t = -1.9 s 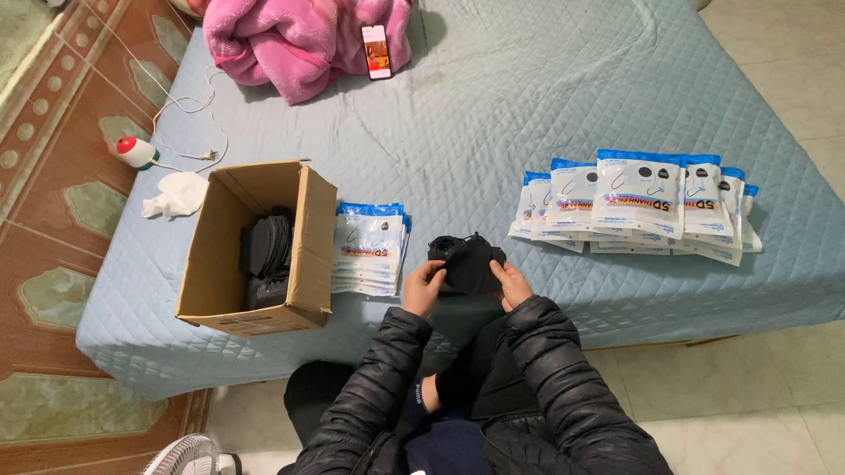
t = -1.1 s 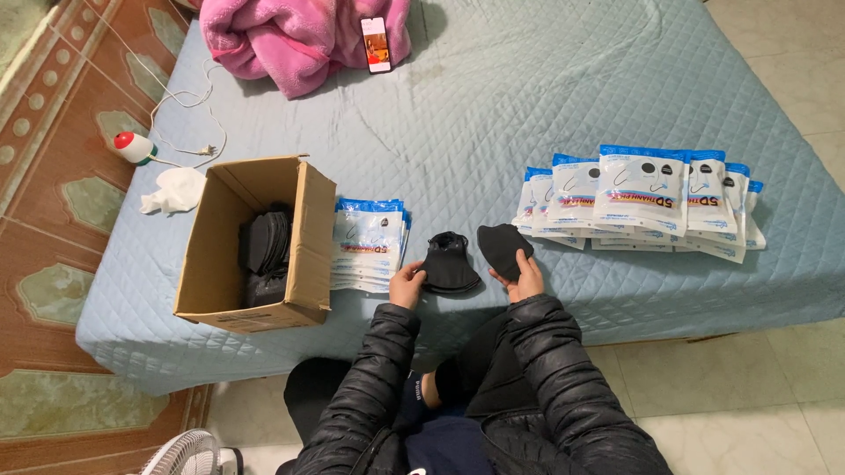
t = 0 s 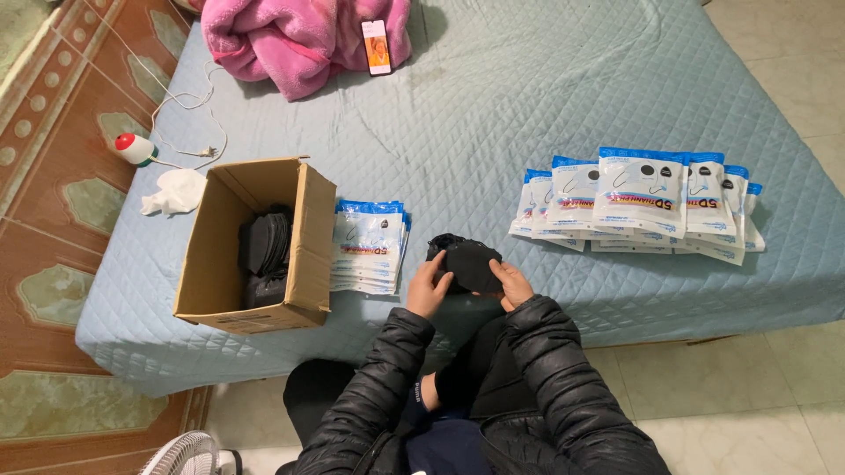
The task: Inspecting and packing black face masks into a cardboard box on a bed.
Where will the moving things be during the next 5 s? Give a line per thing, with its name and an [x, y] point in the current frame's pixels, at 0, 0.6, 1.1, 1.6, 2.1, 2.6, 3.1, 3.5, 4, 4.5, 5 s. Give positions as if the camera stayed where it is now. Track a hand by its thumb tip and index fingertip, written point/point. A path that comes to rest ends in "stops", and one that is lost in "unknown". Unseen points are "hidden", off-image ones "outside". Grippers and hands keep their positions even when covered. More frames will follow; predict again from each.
small bunch of black face masks: [473, 265] [471, 269] [477, 263] [502, 255] [496, 256] [484, 259] [473, 265] [471, 273] [496, 258] [495, 255] [489, 256]
left hand: [451, 273]/[444, 249] [450, 275]/[445, 256] [439, 270]/[440, 261] [423, 273]/[421, 264] [424, 278]/[423, 269] [430, 272]/[427, 259] [446, 276]/[441, 260] [447, 277]/[446, 270] [427, 265]/[427, 257] [426, 280]/[423, 269] [427, 280]/[421, 267]
right hand: [490, 257]/[487, 268] [484, 259]/[489, 271] [496, 252]/[493, 254] [519, 249]/[519, 248] [510, 250]/[515, 255] [499, 254]/[497, 262] [488, 262]/[489, 265] [483, 261]/[487, 268] [505, 248]/[512, 254] [514, 253]/[508, 254] [509, 255]/[504, 256]

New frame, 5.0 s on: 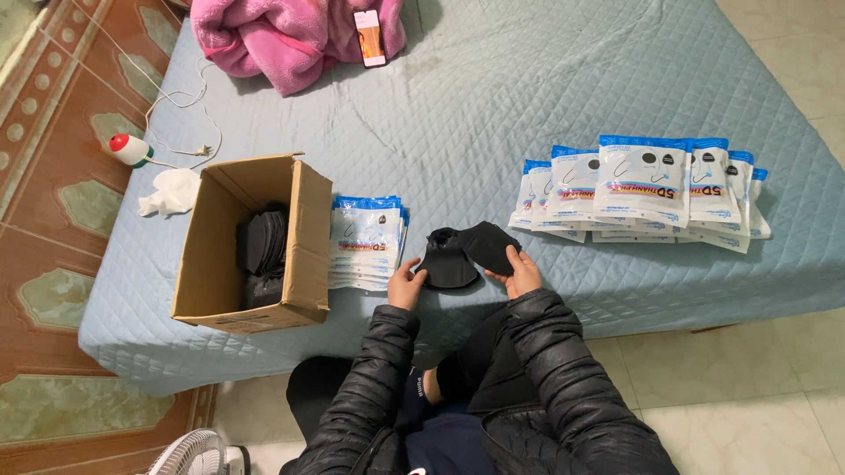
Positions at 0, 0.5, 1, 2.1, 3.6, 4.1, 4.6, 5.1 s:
small bunch of black face masks: [488, 247] [470, 256] [473, 257] [498, 245] [467, 262] [489, 254] [494, 249] [476, 259]
left hand: [426, 272]/[420, 259] [447, 268]/[438, 245] [449, 269]/[442, 250] [424, 261]/[422, 255] [445, 267]/[440, 258] [423, 253]/[422, 248] [420, 272]/[418, 262] [426, 264]/[424, 256]
right hand: [508, 245]/[503, 246] [490, 251]/[490, 256] [485, 252]/[487, 257] [514, 244]/[516, 243] [478, 261]/[482, 254] [501, 249]/[503, 245] [510, 246]/[514, 242] [491, 254]/[495, 249]

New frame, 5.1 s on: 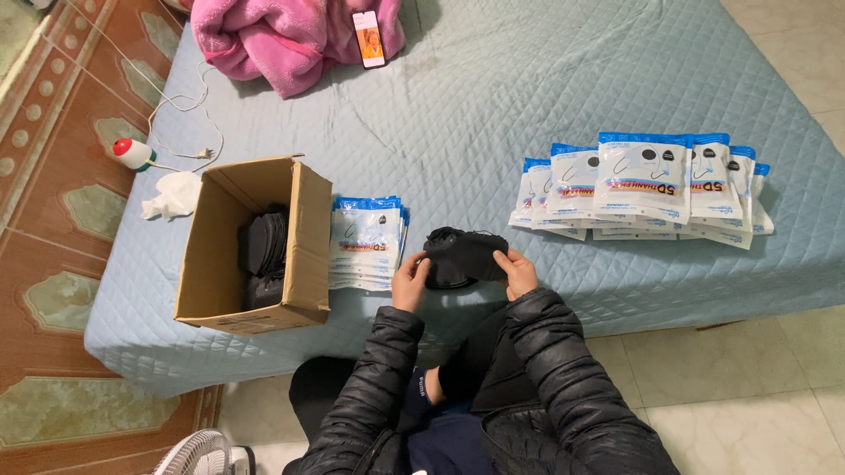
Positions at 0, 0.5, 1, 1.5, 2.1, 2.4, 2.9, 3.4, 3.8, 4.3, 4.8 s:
stack of black face masks: [446, 263] [446, 263] [446, 263] [440, 271] [425, 279] [414, 279] [406, 297] [349, 338] [334, 336] [316, 318] [298, 319]
small bunch of black face masks: [478, 256] [467, 266] [508, 244] [453, 252] hidden hidden hidden hidden hidden hidden hidden
white and blue mask pouch: [364, 234] [364, 234] [364, 234] [364, 234] [364, 234] [364, 234] [364, 234] [364, 234] [364, 234] [378, 222] [414, 246]
left hand: [428, 261]/[425, 254] [439, 265]/[440, 262] [419, 261]/[419, 258] [420, 262]/[419, 262] [445, 281]/[433, 275] [441, 280]/[435, 269] [436, 275]/[428, 274] [457, 320]/[431, 272] [424, 329]/[417, 310] [399, 329]/[390, 321] [408, 317]/[399, 304]
right hand: [493, 251]/[497, 246] [484, 253]/[489, 252] [527, 234]/[537, 232] [459, 262]/[468, 250] [453, 274]/[475, 246] [454, 272]/[468, 251] [456, 276]/[464, 274] [444, 307]/[445, 299] [407, 316]/[404, 307] [382, 249]/[387, 245] [422, 269]/[427, 269]

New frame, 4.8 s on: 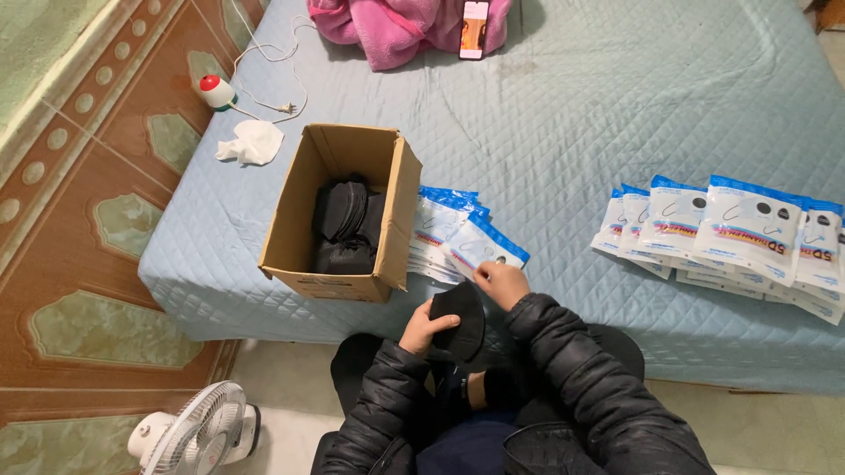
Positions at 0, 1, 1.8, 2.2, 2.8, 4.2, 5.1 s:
stack of black face masks: [458, 321] [481, 342] [479, 343] [483, 345] [498, 350] hidden hidden
white and blue mask pouch: [485, 252] [538, 306] [535, 304] [530, 304] [533, 303] [527, 297] [536, 306]
left hand: [463, 321]/[454, 306] [481, 335]/[473, 300] [488, 320]/[474, 296] [489, 317]/[484, 315] [495, 316]/[489, 300] [465, 290]/[476, 286] [493, 308]/[503, 303]
right hand: [476, 275]/[481, 275] [505, 313]/[506, 319] [491, 321]/[493, 321] [488, 325]/[491, 326] [493, 323]/[494, 320] [513, 325]/[523, 332] [499, 313]/[494, 323]

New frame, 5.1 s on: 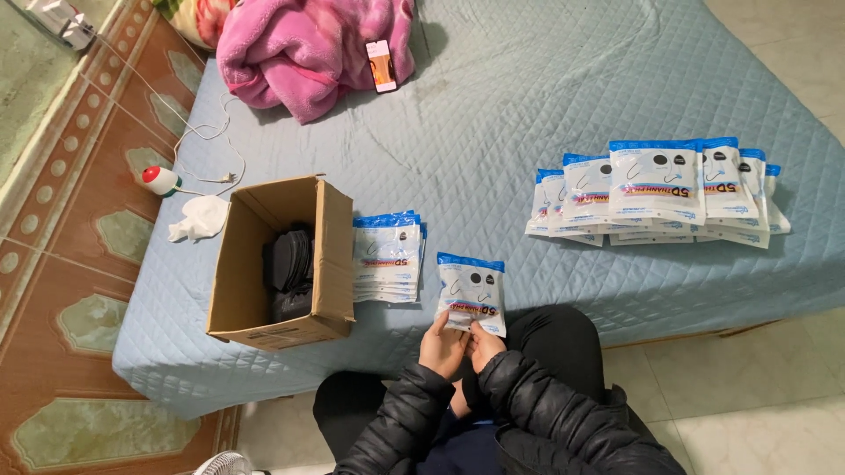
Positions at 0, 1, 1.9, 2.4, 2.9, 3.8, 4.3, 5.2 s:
white and blue mask pouch: [470, 294] [503, 203] [504, 192] stops
thick bundle of black face masks: [289, 260] [289, 260] [330, 246] [329, 242] [318, 249] [417, 295] [445, 314] [445, 303]
left hand: [448, 308]/[461, 301] [438, 338]/[448, 327] [331, 228]/[327, 218] [348, 249]/[308, 234] [301, 235]/[286, 234] [399, 300]/[398, 269] [430, 314]/[430, 287] [439, 300]/[438, 290]
right hand: [470, 313]/[468, 324] [504, 231]/[503, 226] [482, 272]/[493, 275] [474, 281]/[485, 285] [472, 280]/[483, 283] [482, 261]/[459, 268] [457, 310]/[451, 304] [464, 293]/[464, 288]

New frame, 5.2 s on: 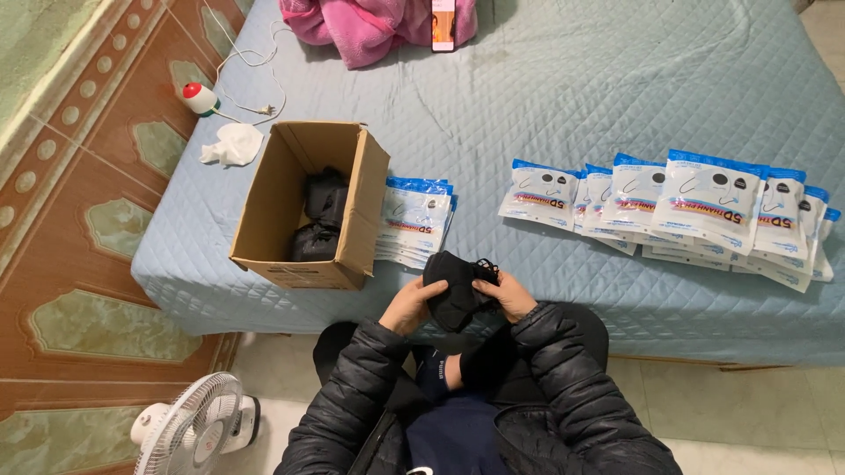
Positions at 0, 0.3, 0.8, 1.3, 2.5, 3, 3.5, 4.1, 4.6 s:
open cardboard box: [312, 206] [312, 206] [312, 206] [312, 206] [312, 206] [312, 206] [312, 206] [278, 199] [261, 195]
thick bundle of black face masks: [454, 289] [439, 262] [483, 267] [495, 260] [515, 258] [528, 248] [514, 253] stops
single black face mask: hidden hidden hidden hidden [482, 239] [469, 265] stops
left hand: [448, 284]/[449, 274] [437, 274]/[425, 256] [482, 285]/[487, 252] [499, 290]/[517, 263] [455, 245]/[451, 241] [448, 266]/[445, 260] [408, 255]/[403, 233] [306, 232]/[297, 214] [307, 235]/[296, 211]
right hand: [473, 282]/[475, 278] [500, 266]/[494, 266] [514, 251]/[475, 271] [520, 255]/[496, 259] [527, 252]/[512, 251] [547, 247]/[533, 244] [537, 256]/[517, 251] [527, 260]/[513, 254] [526, 262]/[512, 253]

